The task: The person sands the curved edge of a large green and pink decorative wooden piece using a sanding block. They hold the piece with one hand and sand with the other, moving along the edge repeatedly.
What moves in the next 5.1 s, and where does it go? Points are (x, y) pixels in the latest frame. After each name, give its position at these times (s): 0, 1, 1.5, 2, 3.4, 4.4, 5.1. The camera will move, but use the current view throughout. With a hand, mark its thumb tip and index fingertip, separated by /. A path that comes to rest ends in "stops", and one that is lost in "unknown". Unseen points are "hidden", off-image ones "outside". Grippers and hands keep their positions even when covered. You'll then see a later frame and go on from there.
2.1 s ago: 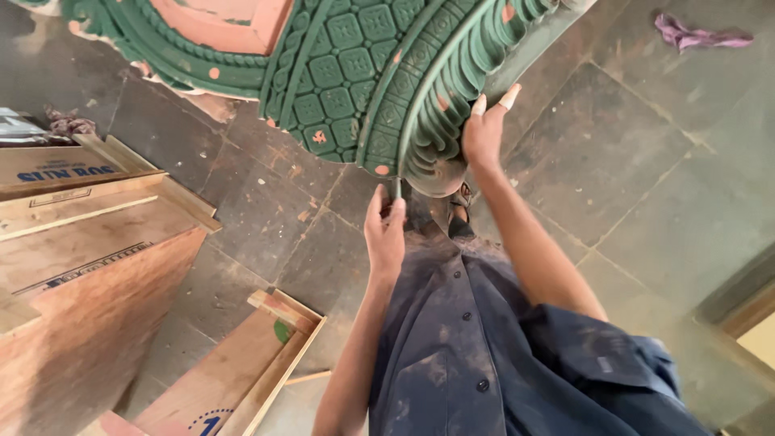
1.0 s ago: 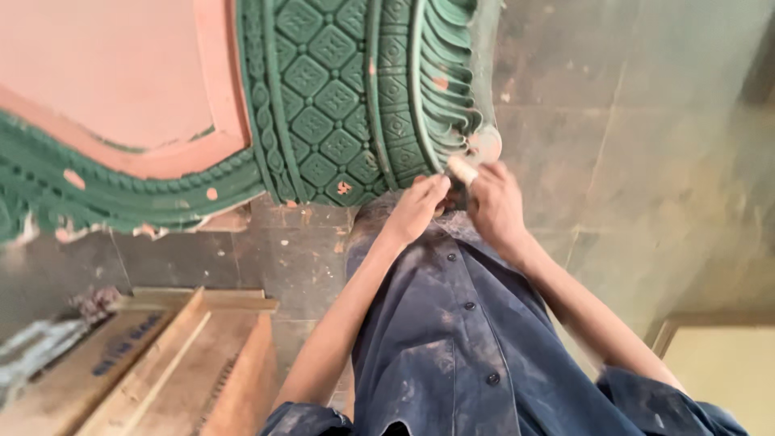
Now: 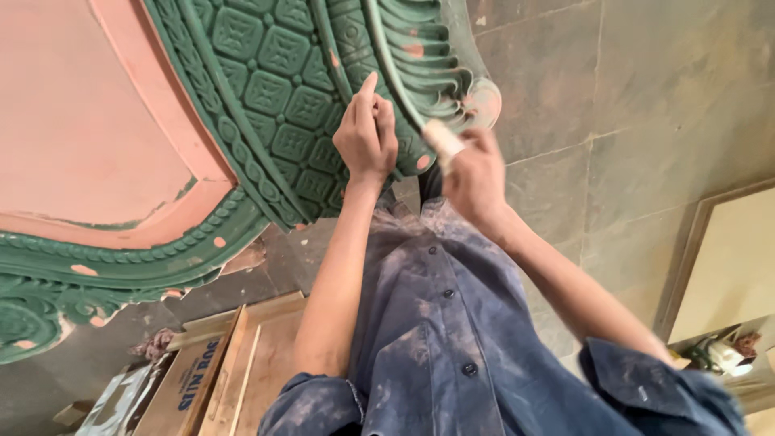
small grey sandpaper piece: (459, 108) (460, 110) (456, 114) hidden hidden (491, 123) hidden
right hand: (447, 159)/(432, 128) (438, 145)/(435, 100) (449, 141)/(439, 101) (442, 144)/(444, 118) (447, 151)/(440, 118) (469, 152)/(457, 123) (461, 159)/(450, 129)

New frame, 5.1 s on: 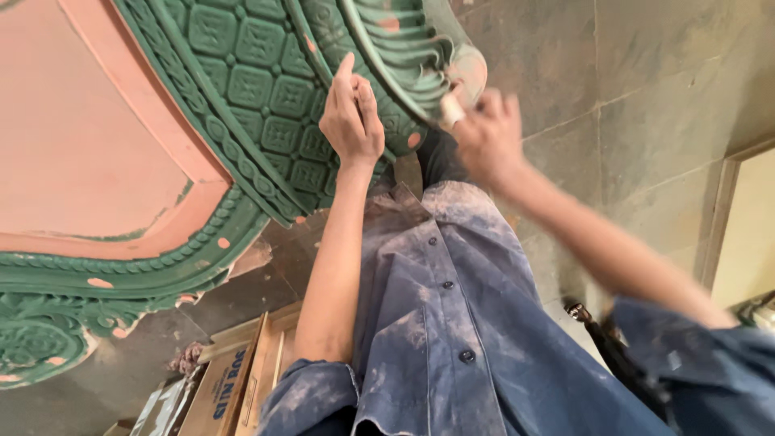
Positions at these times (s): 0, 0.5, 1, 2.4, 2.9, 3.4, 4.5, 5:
small grey sandpaper piece: hidden hidden (467, 65) (469, 62) (478, 43) (491, 47) (457, 17) (470, 52)
right hand: (457, 136)/(441, 105) (473, 127)/(452, 97) (479, 82)/(469, 40) (467, 95)/(462, 42) (477, 35)/(475, 22) (491, 76)/(462, 58) (455, 15)/(458, 2) (498, 50)/(484, 22)

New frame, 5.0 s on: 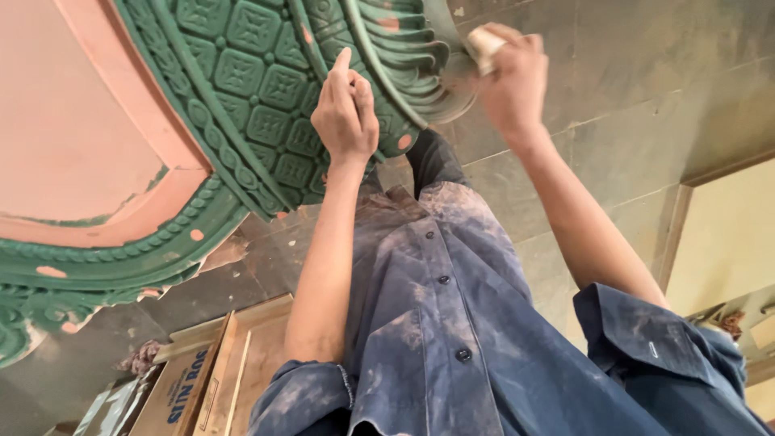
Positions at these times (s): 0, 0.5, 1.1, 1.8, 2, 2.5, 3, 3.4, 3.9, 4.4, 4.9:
small grey sandpaper piece: (464, 61) (471, 69) (460, 89) (450, 109) (447, 114) (434, 98) hidden hidden hidden (454, 113) (470, 113)
right hand: (490, 61)/(479, 32) (496, 90)/(474, 57) (480, 139)/(476, 104) (453, 161)/(446, 140) (456, 127)/(459, 95) (447, 113)/(448, 72) (453, 126)/(453, 70) (451, 133)/(435, 89) (450, 127)/(433, 89) (440, 129)/(425, 105) (461, 129)/(440, 94)

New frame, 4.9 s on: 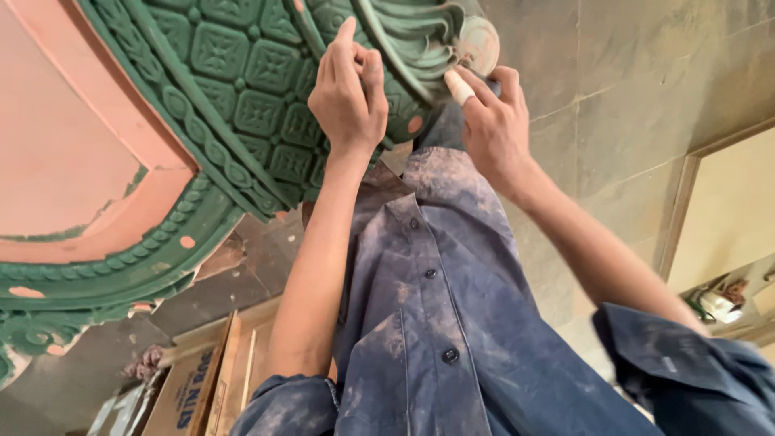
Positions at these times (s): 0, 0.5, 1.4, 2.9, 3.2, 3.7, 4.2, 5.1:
small grey sandpaper piece: (484, 86) (476, 86) (486, 73) (371, 142) (385, 141) (382, 117) (372, 123) (360, 105)
left hand: (373, 54)/(353, 21) (371, 52)/(353, 21) (377, 54)/(356, 25) (413, 101)/(402, 79) (427, 98)/(414, 78) (425, 92)/(414, 80) (430, 90)/(426, 75) (415, 73)/(410, 59)
right hand: (474, 105)/(451, 66) (472, 111)/(453, 74) (466, 87)/(444, 61) (442, 15)/outside (432, 10)/outside (436, 9)/outside (434, 10)/outside (434, 8)/outside

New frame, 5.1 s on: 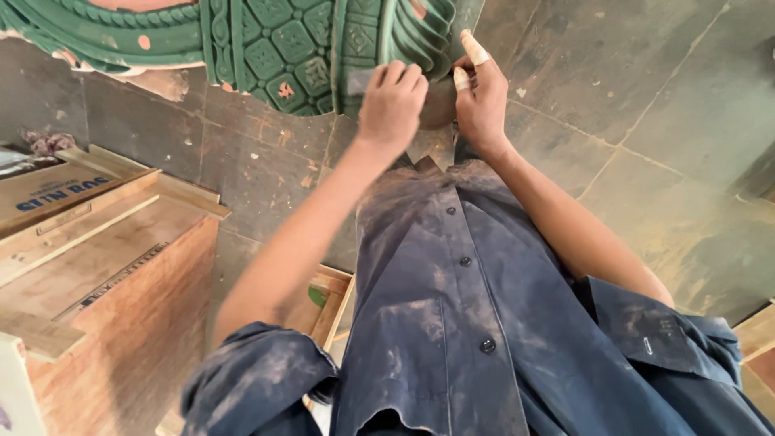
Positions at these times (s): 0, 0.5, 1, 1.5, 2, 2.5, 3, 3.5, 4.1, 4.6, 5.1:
small grey sandpaper piece: (361, 81) (330, 48) (351, 33) (360, 15) (353, 3) (349, 30) (338, 13) (334, 9) (328, 4) (327, 45) (344, 47)
left hand: (414, 97)/(418, 85) (390, 59)/(393, 44) (385, 74)/(401, 52) (391, 96)/(410, 64) (391, 64)/(405, 44) (385, 70)/(401, 48) (386, 71)/(400, 46) (408, 72)/(416, 61) (390, 36)/(395, 21) (388, 83)/(395, 67) (382, 96)/(392, 79)
right hand: (459, 68)/(465, 29) (460, 60)/(467, 24) (456, 68)/(471, 25) (447, 38)/outside (445, 43)/(485, 10) (440, 48)/(481, 9) (438, 50)/(480, 10) (440, 55)/(478, 21) (444, 57)/(471, 37) (441, 55)/(468, 36) (441, 55)/(460, 51)

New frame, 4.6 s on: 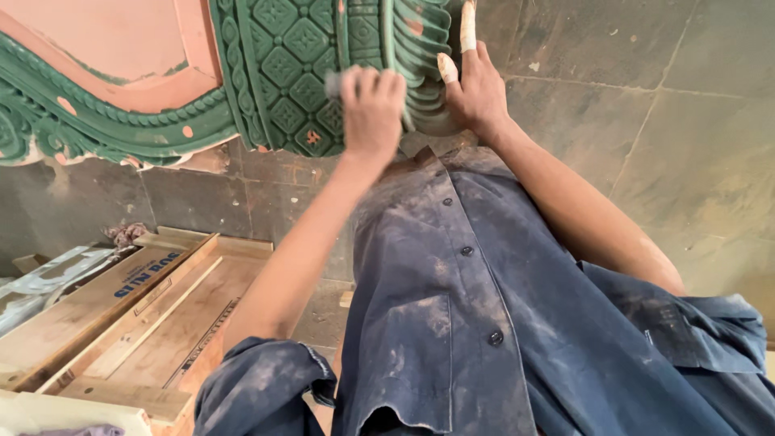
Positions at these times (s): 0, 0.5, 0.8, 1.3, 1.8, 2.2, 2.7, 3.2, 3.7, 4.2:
small grey sandpaper piece: (335, 85) (351, 81) (343, 99) (354, 99) (375, 81) (372, 85) (364, 57) (379, 28) (366, 47) (353, 66)
left hand: (399, 101)/(402, 84) (396, 114)/(402, 96) (400, 122)/(404, 104) (412, 109)/(412, 97) (420, 107)/(418, 100) (420, 107)/(422, 98) (411, 92)/(411, 87) (413, 67)/(408, 61) (414, 77)/(410, 75) (401, 114)/(406, 95)
right hand: (442, 59)/(463, 33) (442, 59)/(459, 49) (443, 58)/(461, 40) (443, 57)/(464, 28) (440, 57)/(461, 30) (438, 57)/(461, 33) (436, 54)/(488, 15) (452, 48)/(512, 29) (449, 51)/(473, 48) (455, 75)/(507, 53)

